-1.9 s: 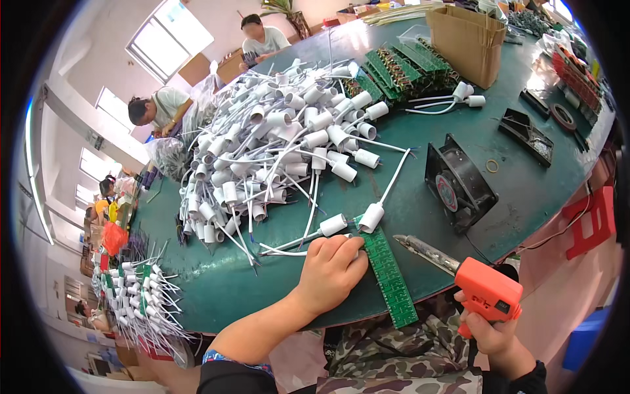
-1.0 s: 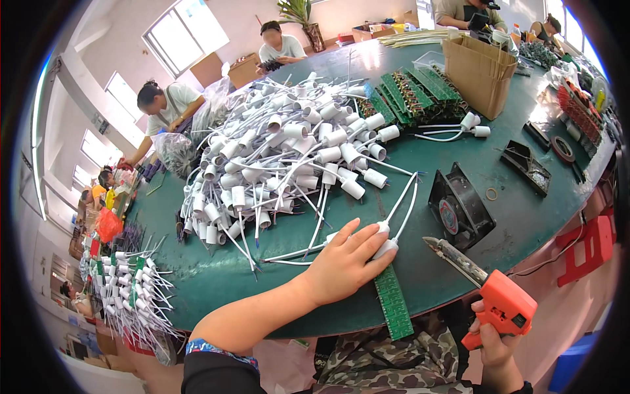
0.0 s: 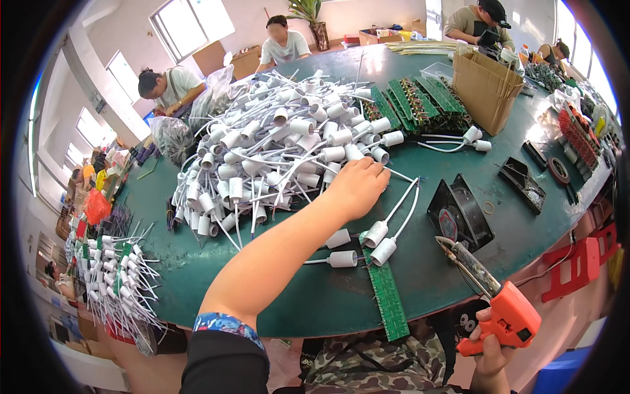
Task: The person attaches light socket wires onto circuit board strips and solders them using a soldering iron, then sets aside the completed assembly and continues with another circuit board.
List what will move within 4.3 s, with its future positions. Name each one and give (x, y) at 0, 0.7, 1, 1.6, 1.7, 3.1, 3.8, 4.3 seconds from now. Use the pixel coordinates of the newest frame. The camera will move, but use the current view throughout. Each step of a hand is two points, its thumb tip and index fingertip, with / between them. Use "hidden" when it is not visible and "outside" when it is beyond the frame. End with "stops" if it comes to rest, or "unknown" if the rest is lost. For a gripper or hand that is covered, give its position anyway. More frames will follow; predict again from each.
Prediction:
orange soldering gun: (510, 310) (506, 318) (506, 315) (495, 311) (491, 310) (446, 300) (440, 298) (440, 298)
white wired light socket: (376, 177) (378, 278) (376, 326) (351, 275) (351, 271) (345, 257) (345, 257) hidden
left hand: (377, 185)/(387, 173) (365, 281)/(376, 279) (391, 349)/(389, 340) (359, 280)/(360, 266) (356, 274)/(357, 263) (356, 263)/(359, 258) (356, 263)/(359, 258) unknown
right hand: (491, 337)/(495, 307) (487, 343)/(486, 317) (487, 342)/(487, 313) (476, 342)/(476, 311) (471, 339)/(471, 310) (431, 328)/(435, 303) (429, 324)/(430, 302) (429, 326)/(432, 298)

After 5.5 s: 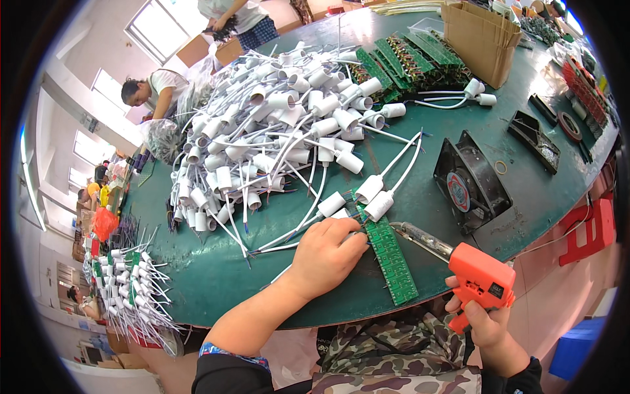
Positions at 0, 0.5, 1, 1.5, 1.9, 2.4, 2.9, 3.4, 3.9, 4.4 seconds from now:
orange soldering gun: (478, 272) (462, 276) (457, 276) (457, 277) (488, 274) (493, 277) (502, 274) (507, 277) (501, 283) (493, 284)
white wired light socket: (349, 162) (349, 162) (349, 162) (349, 162) (349, 162) (349, 162) (346, 159) (350, 181) (349, 255) (354, 253)
left hand: (359, 247)/(359, 240) (360, 245)/(359, 241) (359, 245)/(358, 241) (358, 246)/(358, 242) (359, 247)/(360, 242) (357, 245)/(361, 239) (347, 184)/(364, 167) (345, 204)/(367, 185) (358, 264)/(367, 253) (365, 262)/(365, 256)
right hand: (467, 305)/(467, 267) (446, 312)/(448, 276) (445, 309)/(444, 280) (441, 310)/(443, 283) (471, 304)/(472, 277) (475, 309)/(478, 276) (484, 305)/(488, 271) (487, 307)/(493, 275) (478, 316)/(485, 279) (473, 315)/(477, 286)

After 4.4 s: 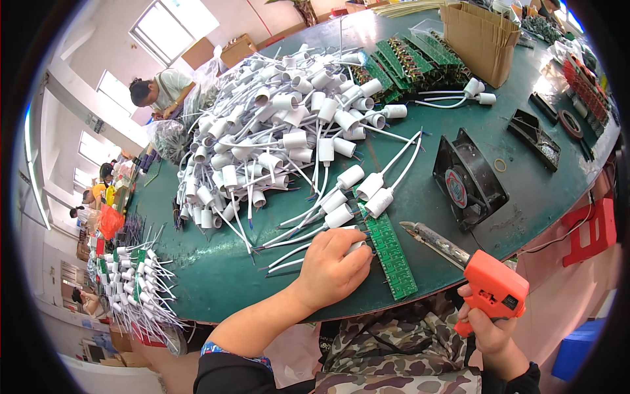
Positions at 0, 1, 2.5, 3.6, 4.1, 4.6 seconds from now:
orange soldering gun: (492, 280) (458, 285) (466, 286) (454, 286) (474, 289) (472, 289)
right hand: (472, 311)/(476, 282) (442, 317)/(448, 288) (447, 320)/(452, 292) (440, 318)/(444, 290) (454, 319)/(455, 297) (452, 320)/(456, 293)

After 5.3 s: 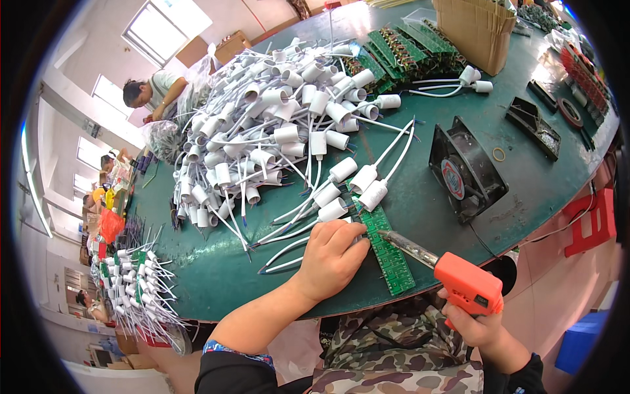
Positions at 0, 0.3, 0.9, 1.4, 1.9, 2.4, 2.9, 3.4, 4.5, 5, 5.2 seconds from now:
orange soldering gun: (465, 281) (462, 281) (456, 283) (455, 284) (469, 284) (475, 284) (485, 283) (508, 277) (516, 274) (512, 281) (506, 286)
white wired light socket: (349, 240) (349, 240) (349, 242) (349, 242) (349, 243) (348, 242) (350, 242) (372, 218) (380, 221) stops
white wired light socket: (318, 143) (318, 143) (318, 143) (318, 143) (318, 143) (318, 143) (318, 143) (318, 143) (315, 140) (326, 220) (335, 241)
right hand: (447, 313)/(452, 285) (445, 314)/(450, 283) (441, 312)/(444, 287) (439, 313)/(443, 283) (449, 317)/(454, 290) (455, 314)/(460, 289) (464, 315)/(470, 287) (487, 307)/(492, 277) (496, 303)/(502, 273) (490, 313)/(496, 280) (480, 318)/(486, 287)

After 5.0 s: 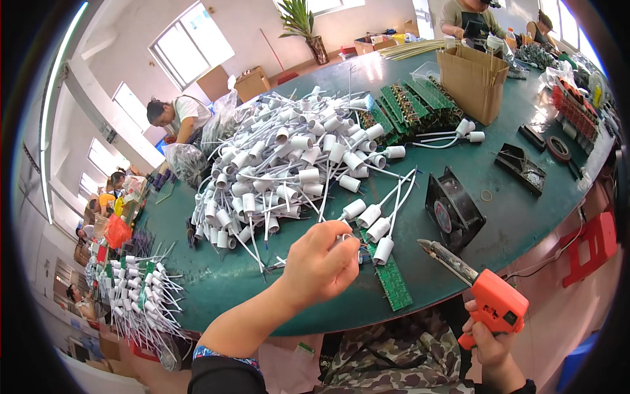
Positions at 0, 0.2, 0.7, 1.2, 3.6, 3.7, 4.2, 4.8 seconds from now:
orange soldering gun: (496, 297) (490, 301) (471, 309) (459, 312) (454, 309) (455, 309) (456, 309) (466, 311)
white wired light socket: (343, 242) (346, 262) (361, 269) stops
left hand: (349, 252)/(357, 244) (361, 270)/(364, 263) (370, 280)/(373, 273) stops
right hand: (477, 326)/(482, 298) (468, 330)/(472, 303) (452, 337)/(455, 312) (444, 340)/(446, 314) (442, 331)/(443, 315) (443, 330)/(442, 319) (443, 335)/(444, 312) (448, 338)/(449, 315)

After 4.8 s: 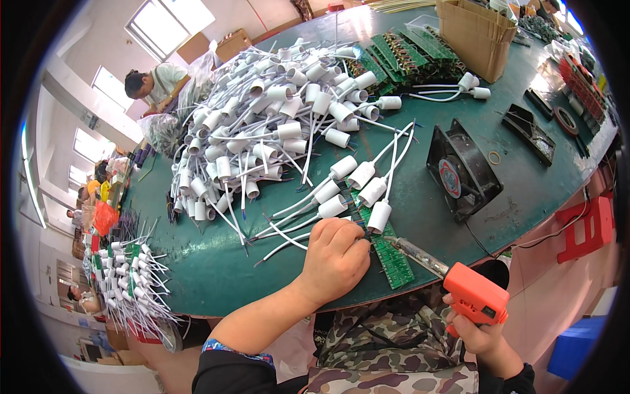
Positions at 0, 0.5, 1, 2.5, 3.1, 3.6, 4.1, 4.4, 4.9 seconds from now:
orange soldering gun: (472, 291) (474, 292) (475, 292) (461, 291) (459, 291) (458, 293) (457, 293) (466, 293) (462, 293)

